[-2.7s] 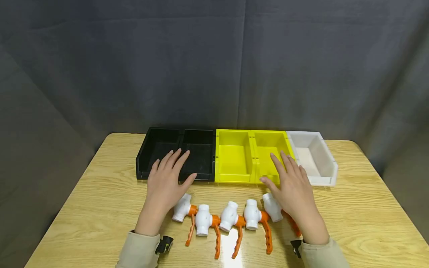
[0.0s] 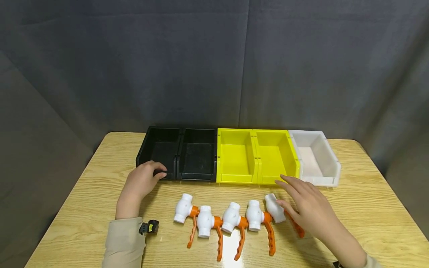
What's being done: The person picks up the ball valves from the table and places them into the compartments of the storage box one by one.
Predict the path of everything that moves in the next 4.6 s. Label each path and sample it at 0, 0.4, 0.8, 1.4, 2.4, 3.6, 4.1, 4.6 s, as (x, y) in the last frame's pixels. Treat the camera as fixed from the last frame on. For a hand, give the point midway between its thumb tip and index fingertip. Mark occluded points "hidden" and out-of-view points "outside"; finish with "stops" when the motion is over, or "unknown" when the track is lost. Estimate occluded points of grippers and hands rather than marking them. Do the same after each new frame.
white ball valve with orange handle: (276, 208) (276, 208) (276, 208) (277, 209) (280, 212) (308, 204) (312, 192) (314, 179)
right hand: (273, 189) (269, 203) (269, 208) (269, 208) (271, 211) (298, 204) (302, 192) (304, 181)

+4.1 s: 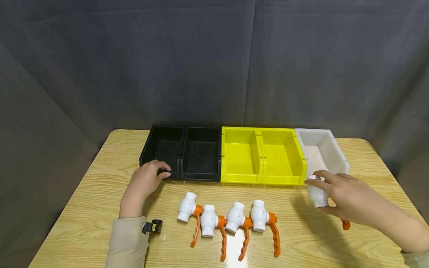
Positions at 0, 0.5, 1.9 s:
white ball valve with orange handle: (319, 193) (321, 179) (319, 152)
right hand: (309, 193) (310, 181) (308, 155)

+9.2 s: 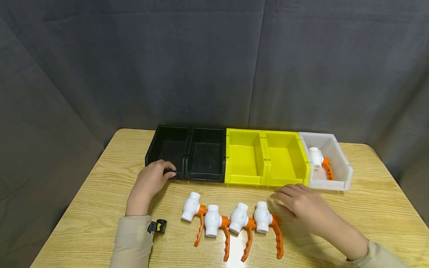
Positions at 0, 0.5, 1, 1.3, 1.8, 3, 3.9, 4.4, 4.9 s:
white ball valve with orange handle: (264, 217) (264, 217) (264, 217) (264, 217) (264, 218) (265, 220) (271, 213) (277, 200) (286, 182)
right hand: (270, 197) (263, 205) (258, 212) (255, 213) (251, 216) (253, 218) (261, 212) (267, 200) (276, 184)

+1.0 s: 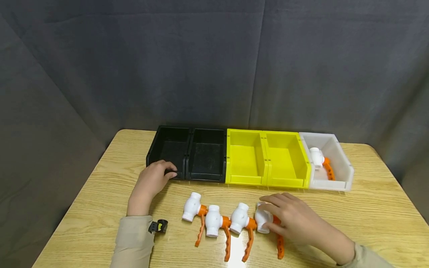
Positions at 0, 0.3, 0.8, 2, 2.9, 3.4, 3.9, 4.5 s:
white ball valve with orange handle: (265, 218) (265, 218) (265, 219) (265, 220) (272, 214) (278, 200) (287, 182) hidden
right hand: (259, 212) (256, 214) (252, 216) (254, 218) (262, 212) (268, 200) (277, 184) unknown

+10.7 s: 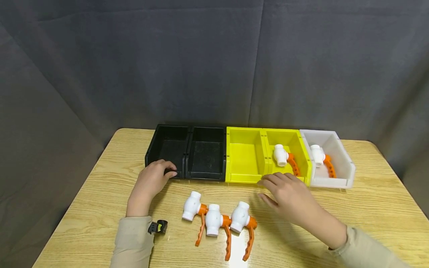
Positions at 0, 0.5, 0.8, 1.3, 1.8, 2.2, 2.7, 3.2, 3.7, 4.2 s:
right hand: (258, 186) (245, 201) (241, 206) (235, 213) (232, 216) (232, 216) (232, 217) (233, 218) (234, 215) (236, 212)

